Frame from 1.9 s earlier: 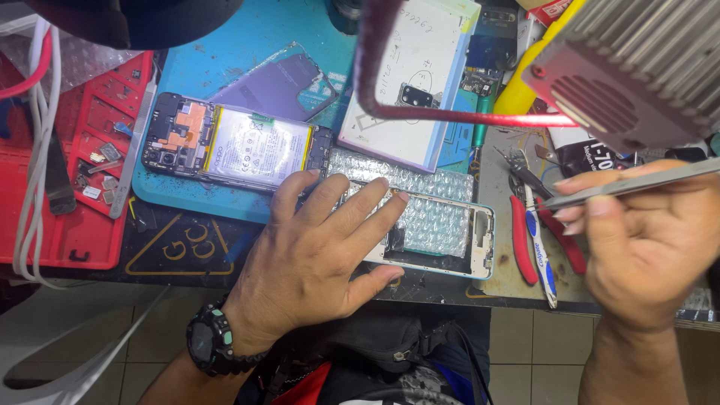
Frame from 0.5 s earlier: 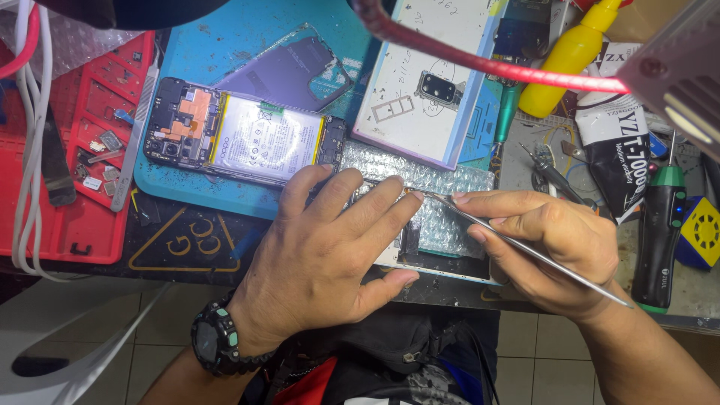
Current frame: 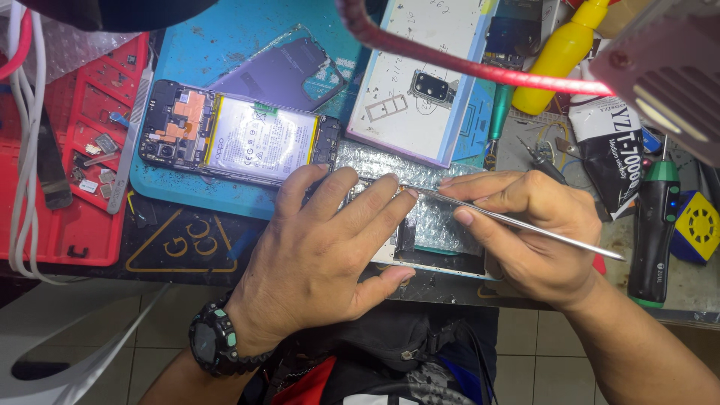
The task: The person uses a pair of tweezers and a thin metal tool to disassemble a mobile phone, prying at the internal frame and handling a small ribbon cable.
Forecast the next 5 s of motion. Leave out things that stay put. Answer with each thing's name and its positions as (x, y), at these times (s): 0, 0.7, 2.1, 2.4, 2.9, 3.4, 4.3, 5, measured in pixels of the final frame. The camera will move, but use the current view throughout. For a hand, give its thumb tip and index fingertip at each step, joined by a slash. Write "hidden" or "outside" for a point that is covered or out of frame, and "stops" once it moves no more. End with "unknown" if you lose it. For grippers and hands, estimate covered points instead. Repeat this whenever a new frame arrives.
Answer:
light blue phone mid-frame: (419, 233) (422, 231) (424, 230) (425, 231) (425, 232) (424, 232) (425, 219) (425, 219)
long metal tweezers: (518, 224) (529, 220) (521, 227) (536, 226) (539, 225) (528, 222) (550, 285) (519, 259)
left hand: (410, 276)/(409, 195) (411, 275)/(411, 194) (415, 276)/(412, 194) (416, 276)/(416, 194) (415, 275)/(414, 196) (413, 276)/(412, 195) (409, 273)/(405, 256) (376, 294)/(398, 242)
right hand: (465, 213)/(486, 214) (476, 204)/(499, 212) (469, 209)/(493, 213) (482, 208)/(501, 213) (486, 206)/(505, 211) (477, 209)/(498, 211) (491, 283)/(508, 271) (468, 247)/(470, 185)

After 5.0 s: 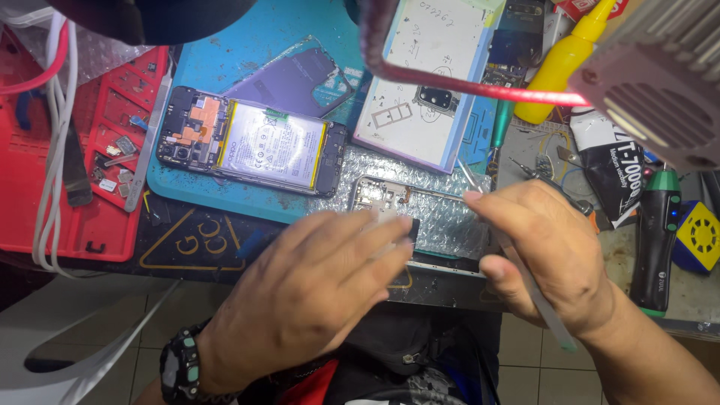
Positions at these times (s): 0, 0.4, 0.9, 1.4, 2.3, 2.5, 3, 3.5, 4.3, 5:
light blue phone mid-frame: (428, 227) (425, 238) (424, 234) (422, 241) (432, 273) (433, 276) (430, 225) stops
long metal tweezers: (520, 264) (525, 254) (522, 255) (536, 260) (568, 327) (567, 328) (614, 286) (554, 344) (541, 368) (566, 356)
left hand: (381, 295)/(403, 246) (390, 269)/(404, 198) (410, 279)/(405, 204) (395, 286)/(414, 205) (387, 282)/(408, 271) (384, 284)/(405, 277) (398, 269)/(413, 203) (438, 331)/(437, 315) (447, 344)/(441, 334) (417, 328)/(402, 322)
right hand: (471, 253)/(473, 192) (487, 239)/(487, 219) (480, 244)/(474, 222) (499, 242)/(501, 219) (523, 323)/(509, 296) (528, 326)/(512, 300) (591, 287)/(567, 269) (540, 358)/(516, 330) (506, 381)/(498, 345) (554, 358)/(539, 338)

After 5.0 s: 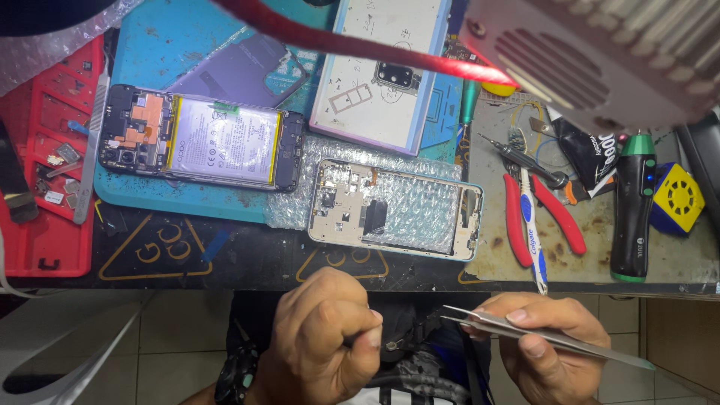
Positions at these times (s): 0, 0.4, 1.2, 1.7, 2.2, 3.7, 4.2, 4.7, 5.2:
light blue phone mid-frame: (395, 209) (395, 209) (395, 209) (399, 218) (410, 236) (412, 249) stops
long metal tweezers: (546, 337) (540, 368) (563, 302) (518, 236) (557, 282) (447, 339) (451, 329) stops
left hand: (382, 325)/(367, 320) (407, 381)/(404, 330) (338, 272)/(335, 206) (335, 270)/(335, 210) (345, 260)/(354, 251) (366, 353)/(380, 343) (356, 326)/(374, 329) (352, 324)/(371, 332) (352, 322)/(369, 325)
right hand: (533, 341)/(518, 321) (516, 370)/(501, 341) (540, 317)/(536, 278) (455, 266)/(487, 228) (503, 299)/(537, 263) (401, 302)/(400, 286) (411, 297)/(414, 282) (409, 300)/(411, 284) (406, 302)/(407, 286)

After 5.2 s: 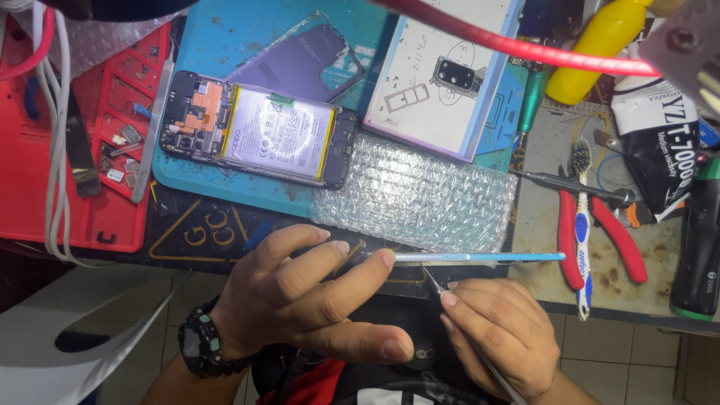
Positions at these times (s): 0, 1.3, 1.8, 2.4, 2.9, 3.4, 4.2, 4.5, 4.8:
long metal tweezers: (478, 343) (478, 343) (477, 346) (491, 356) (682, 236) (625, 200) stops
left hand: (389, 326)/(415, 336) (393, 334)/(417, 343) (392, 342)/(417, 344) (392, 331)/(403, 334) (380, 280)/(392, 260) (379, 280)/(386, 262) (384, 273)/(395, 267) stops
right hand: (442, 310)/(446, 295) (444, 306)/(445, 294) (444, 308)/(445, 297) (468, 341)/(483, 327) (670, 236)/(678, 198) outside (659, 165)/(719, 121) outside (644, 165)/(645, 138)

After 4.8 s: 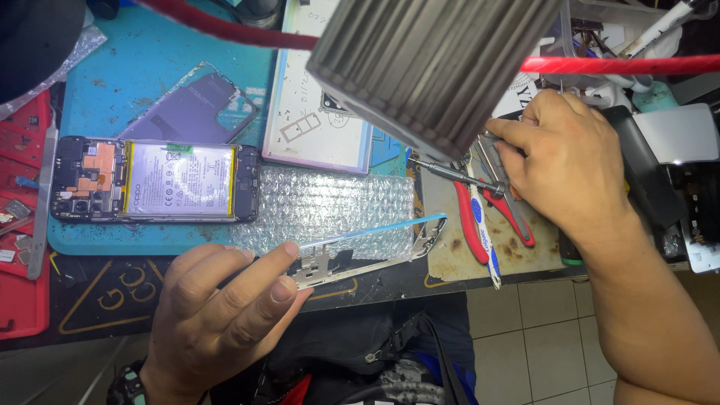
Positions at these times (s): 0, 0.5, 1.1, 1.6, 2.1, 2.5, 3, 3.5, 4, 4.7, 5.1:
light blue phone mid-frame: (360, 251) (360, 252) (358, 253) (360, 254) (358, 253) (355, 247) (353, 264) (351, 231) (357, 242) (363, 251) (364, 251)
silver-handled craft knife: hidden hidden hidden hidden (593, 103) (588, 138) (535, 318) (425, 281) (425, 291) (421, 296) (421, 298)
left hand: (306, 286)/(288, 278) (301, 290)/(291, 279) (308, 293)/(288, 282) (309, 292)/(287, 284) (309, 295)/(285, 283) (302, 287)/(294, 277) (295, 300)/(278, 259) (290, 270)/(253, 244) (293, 287)/(284, 285) (293, 289)/(290, 292) (292, 288)/(289, 290)
right hand: (501, 149)/(495, 128) (565, 137)/(590, 100) (558, 178)/(597, 137) (549, 160)/(543, 133) (605, 120)/(622, 106) (554, 146)/(558, 133) (497, 309)/(490, 283) (384, 268)/(381, 256) (378, 273)/(382, 260) (373, 275)/(377, 265) (373, 275)/(379, 265)

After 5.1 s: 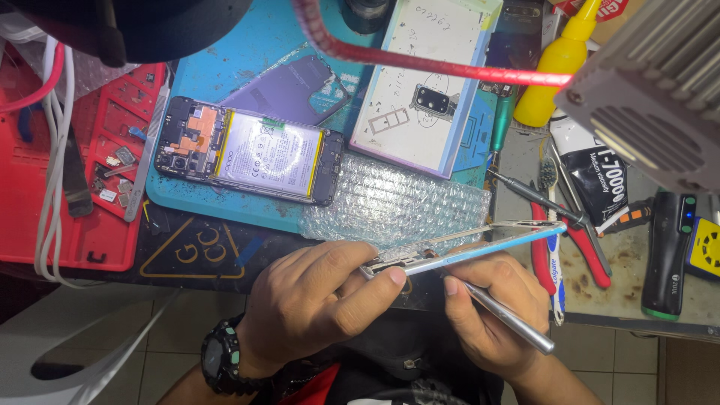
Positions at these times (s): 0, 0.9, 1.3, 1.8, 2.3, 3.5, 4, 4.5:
silver-handled craft knife: (497, 309) (492, 314) (499, 316) (496, 319) (502, 319) (490, 321) stops
right hand: (449, 276)/(456, 267) (445, 280)/(451, 270) (451, 280)/(455, 266) (447, 280)/(454, 271) (453, 279)/(460, 267) (439, 286)/(446, 271) (429, 290)/(441, 278) (435, 289)/(444, 278)

